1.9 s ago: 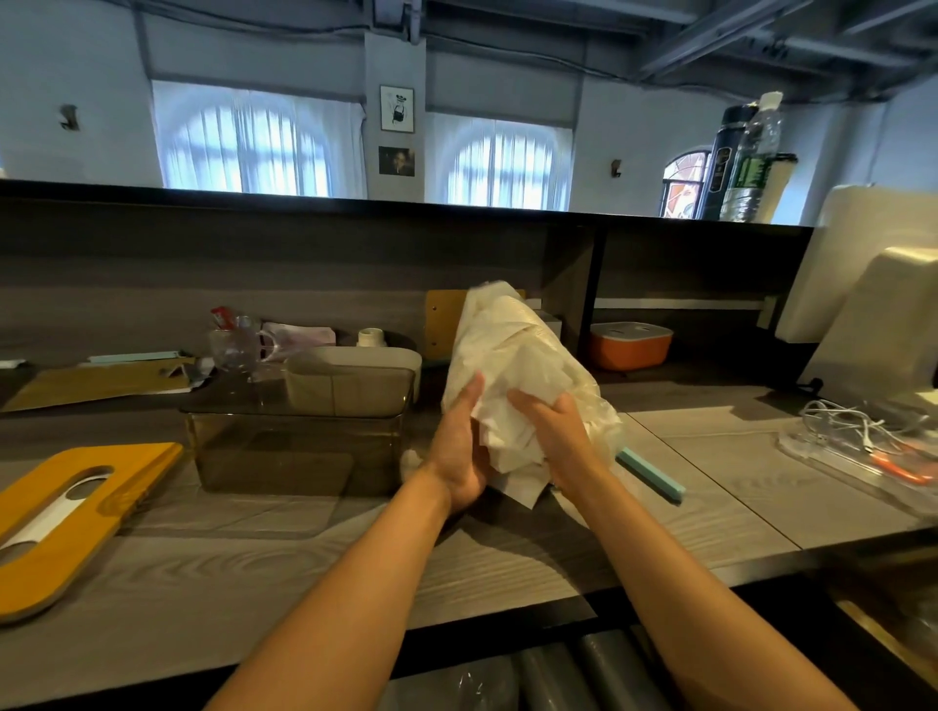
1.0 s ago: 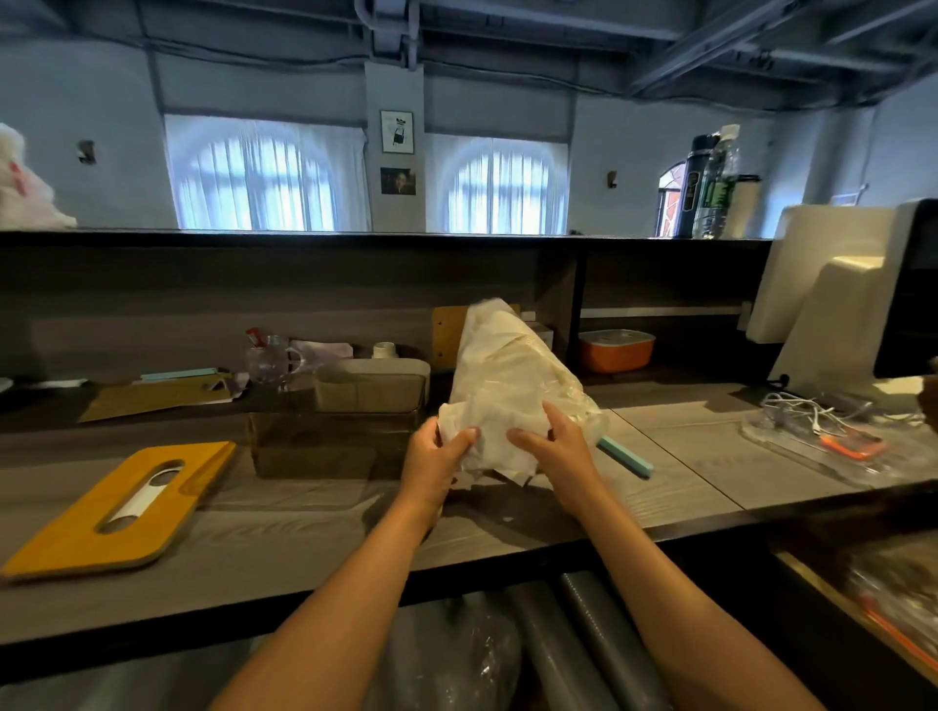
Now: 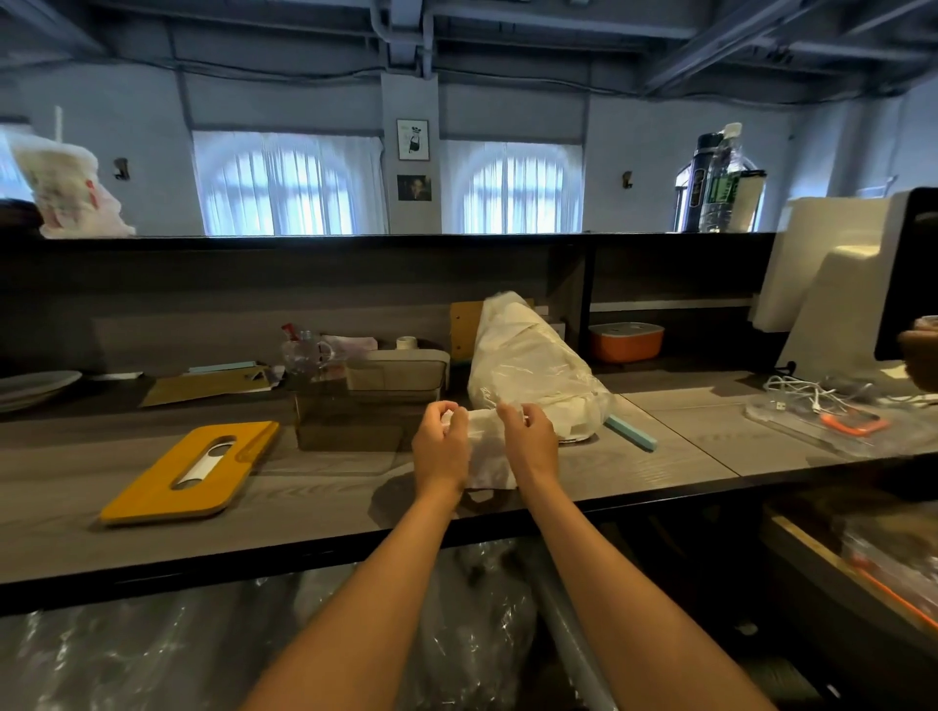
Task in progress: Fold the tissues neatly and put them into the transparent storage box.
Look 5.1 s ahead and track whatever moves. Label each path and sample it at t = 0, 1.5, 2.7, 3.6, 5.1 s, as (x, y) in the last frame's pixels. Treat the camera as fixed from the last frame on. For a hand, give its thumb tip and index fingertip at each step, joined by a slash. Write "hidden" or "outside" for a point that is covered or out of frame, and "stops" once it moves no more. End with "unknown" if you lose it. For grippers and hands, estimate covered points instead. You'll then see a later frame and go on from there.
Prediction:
folded stack of white tissues: (487, 449) (483, 449) (463, 420) (457, 439) (475, 450)
left hand: (453, 406)/(455, 405) (445, 408)/(445, 409) (458, 407)/(452, 419) (449, 410)/(443, 418) (428, 416)/(436, 417)
right hand: (504, 402)/(504, 410) (494, 406)/(494, 407) (473, 419)/(490, 393) (464, 448)/(453, 420) (499, 410)/(494, 416)

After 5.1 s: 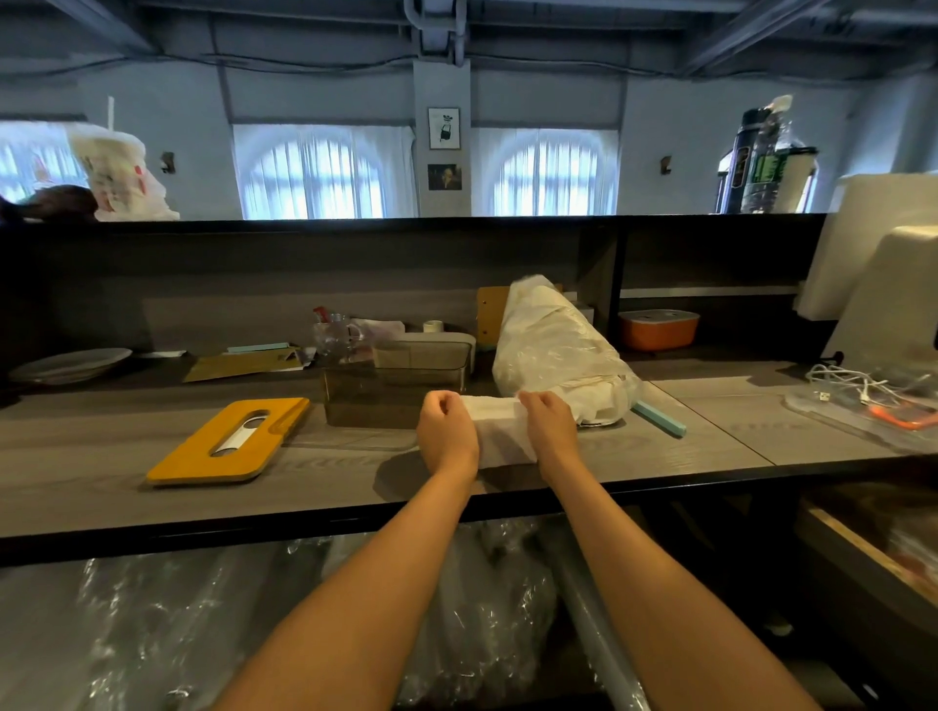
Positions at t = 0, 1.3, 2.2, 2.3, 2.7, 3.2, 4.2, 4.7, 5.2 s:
folded stack of white tissues: (498, 430) (503, 437) (506, 443) (509, 445) (478, 408) (403, 333) (359, 387) (360, 402) (360, 402)
left hand: (452, 394)/(460, 395) (456, 395)/(463, 394) (483, 391)/(496, 403) (483, 391)/(496, 415) (442, 345)/(449, 390) (411, 330)/(401, 329) (315, 328)/(328, 358) (308, 335)/(333, 367) (310, 333)/(332, 365)
right hand: (523, 391)/(518, 397) (524, 389)/(523, 393) (513, 391)/(506, 400) (522, 387)/(509, 410) (476, 415)/(480, 373) (414, 308)/(419, 307) (359, 372)/(373, 376) (363, 340)/(368, 361) (368, 331)/(385, 354)

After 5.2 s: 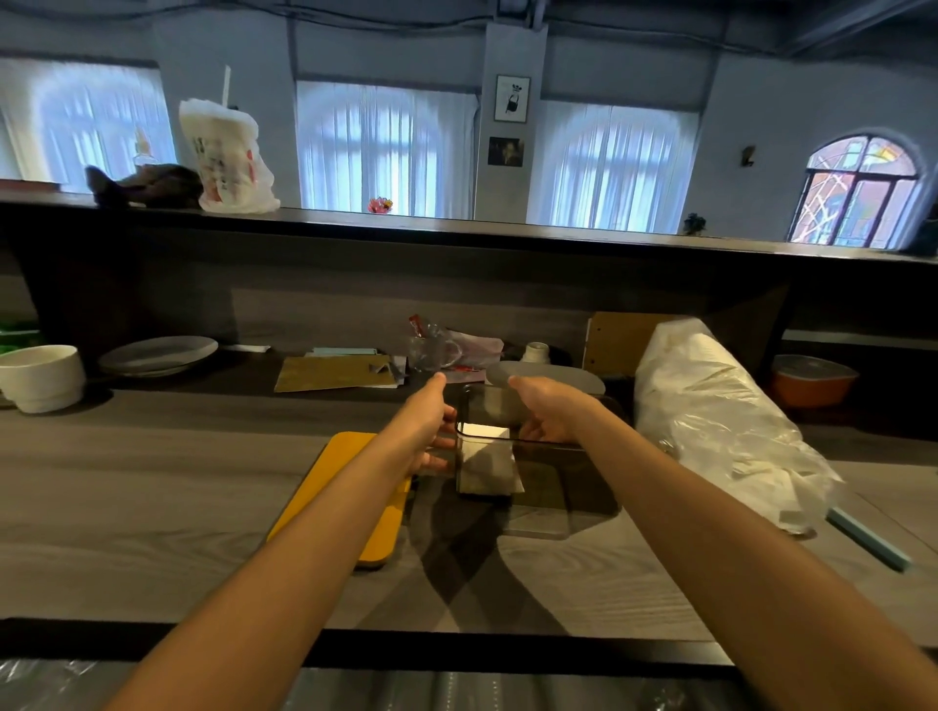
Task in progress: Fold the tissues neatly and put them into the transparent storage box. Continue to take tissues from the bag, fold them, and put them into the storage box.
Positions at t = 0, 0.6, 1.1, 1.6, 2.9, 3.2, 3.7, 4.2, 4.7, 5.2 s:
loose bunch of white tissues: hidden hidden hidden hidden (746, 501) (758, 499) (770, 423) (738, 375) (741, 425) (759, 362)
left hand: (443, 380)/(461, 416) (499, 303)/(529, 325) (762, 430)/(755, 427) (740, 440)/(717, 421) (715, 427)/(723, 438) (748, 446)/(755, 443) (723, 426)/(722, 425) (724, 413)/(704, 410) (780, 434)/(767, 405) (728, 426)/(731, 416)
right hand: (505, 380)/(515, 403) (582, 308)/(554, 311) (826, 452)/(778, 451) (765, 434)/(741, 439) (738, 487)/(766, 475) (749, 483)/(764, 471) (792, 405)/(800, 388) (774, 357)/(773, 351) (768, 408)/(773, 401) (797, 349)/(796, 346)

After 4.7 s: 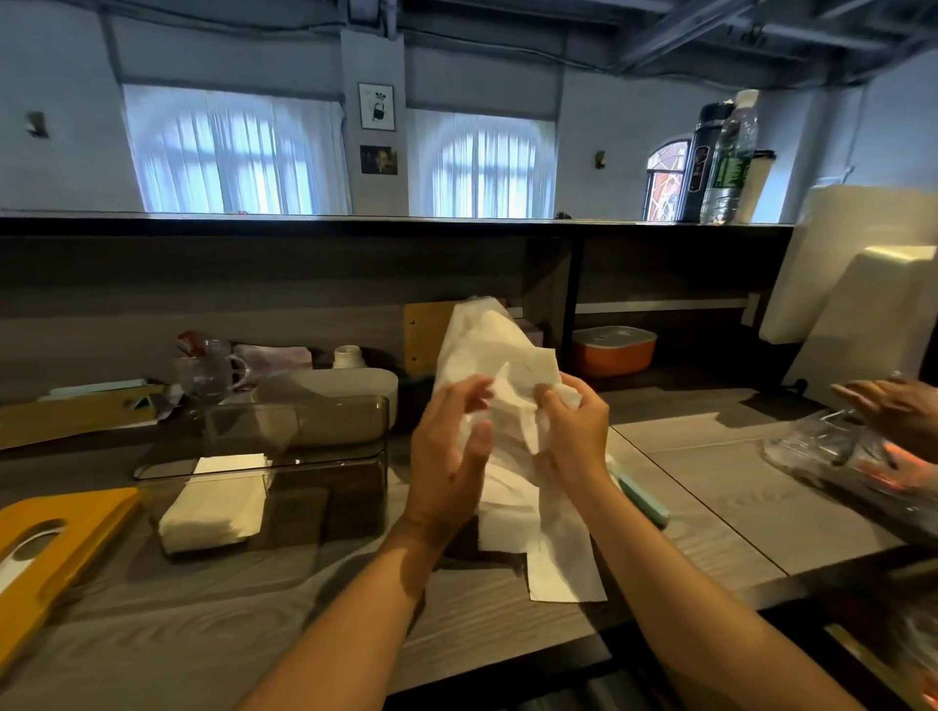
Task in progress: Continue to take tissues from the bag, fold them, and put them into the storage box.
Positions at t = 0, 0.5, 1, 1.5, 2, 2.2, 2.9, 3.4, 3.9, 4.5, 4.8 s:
loose bunch of white tissues: (516, 403) (515, 332) (503, 327) (488, 390) (515, 368) (499, 351) (489, 342) (485, 417) (471, 405) (469, 421) (485, 397)
left hand: (489, 410)/(495, 377) (484, 407)/(484, 395) (501, 406)/(505, 423) (442, 389)/(477, 392) (438, 410)/(454, 404) (403, 392)/(458, 395) (401, 389)/(472, 385) (451, 396)/(483, 400) (464, 414)/(460, 414) (443, 410)/(472, 414) (443, 412)/(479, 416)
right hand: (536, 380)/(543, 372) (543, 314)/(548, 311) (535, 289)/(547, 284) (511, 372)/(524, 360) (556, 343)/(568, 338) (526, 337)/(516, 337) (517, 323)/(504, 328) (497, 395)/(509, 390) (495, 394)/(510, 352) (481, 426)/(492, 391) (497, 344)/(501, 334)

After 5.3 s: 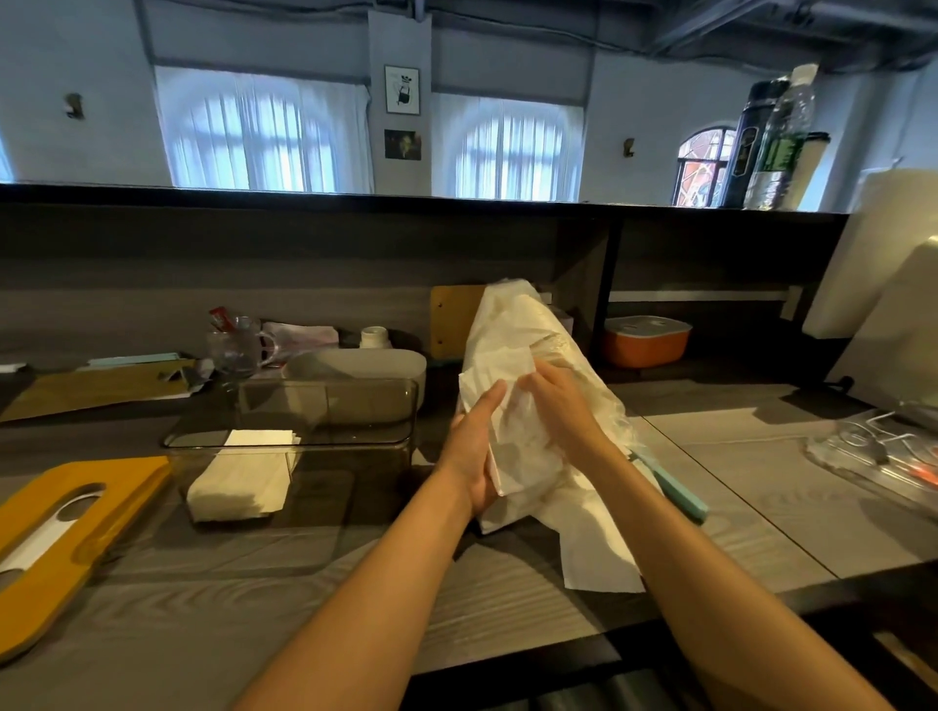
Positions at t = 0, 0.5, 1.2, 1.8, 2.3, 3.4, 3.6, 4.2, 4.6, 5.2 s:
loose bunch of white tissues: (510, 418) (496, 411) (497, 422) (496, 422) (484, 414) (511, 410) (510, 416) (505, 427) (503, 434) (494, 428)
left hand: (517, 377)/(512, 391) (467, 387)/(493, 390) (472, 385)/(496, 393) (466, 380)/(490, 388) (484, 383)/(479, 392) (458, 383)/(487, 389) (467, 365)/(506, 382) (465, 387)/(490, 397) (459, 368)/(498, 383) (476, 376)/(477, 395)
right hand: (524, 374)/(511, 379) (526, 386)/(524, 393) (503, 375)/(503, 358) (509, 379)/(506, 378) (485, 413)/(487, 385) (514, 392)/(523, 365) (505, 389)/(518, 367) (557, 351)/(579, 341) (497, 397)/(493, 392) (493, 416)/(497, 385)

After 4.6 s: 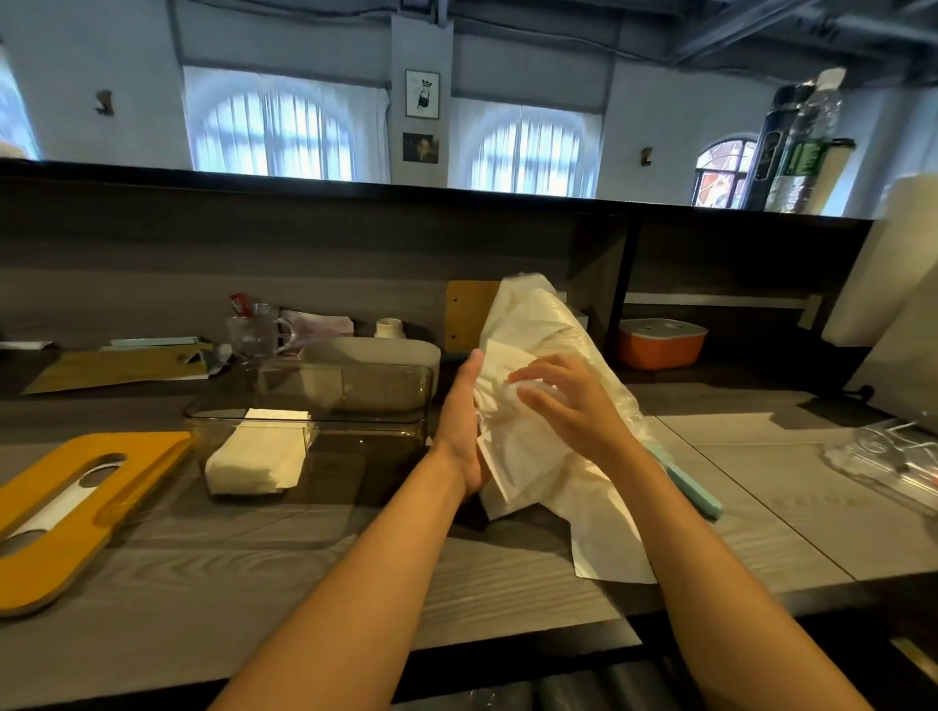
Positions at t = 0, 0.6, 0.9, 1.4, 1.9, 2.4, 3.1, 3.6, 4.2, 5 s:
left hand: (475, 354)/(513, 373) (491, 364)/(491, 384) (471, 374)/(483, 388) (477, 376)/(484, 388) (494, 383)/(502, 387) (463, 373)/(485, 379) (494, 367)/(505, 373) (529, 412)/(511, 394) (537, 421)/(519, 401) (491, 373)/(513, 379)
right hand: (512, 385)/(508, 380) (506, 405)/(512, 374) (521, 382)/(530, 380) (597, 333)/(587, 335) (603, 326)/(590, 326) (536, 373)/(527, 385) (577, 363)/(578, 351) (539, 356)/(550, 325) (602, 328)/(605, 316) (534, 367)/(525, 359)

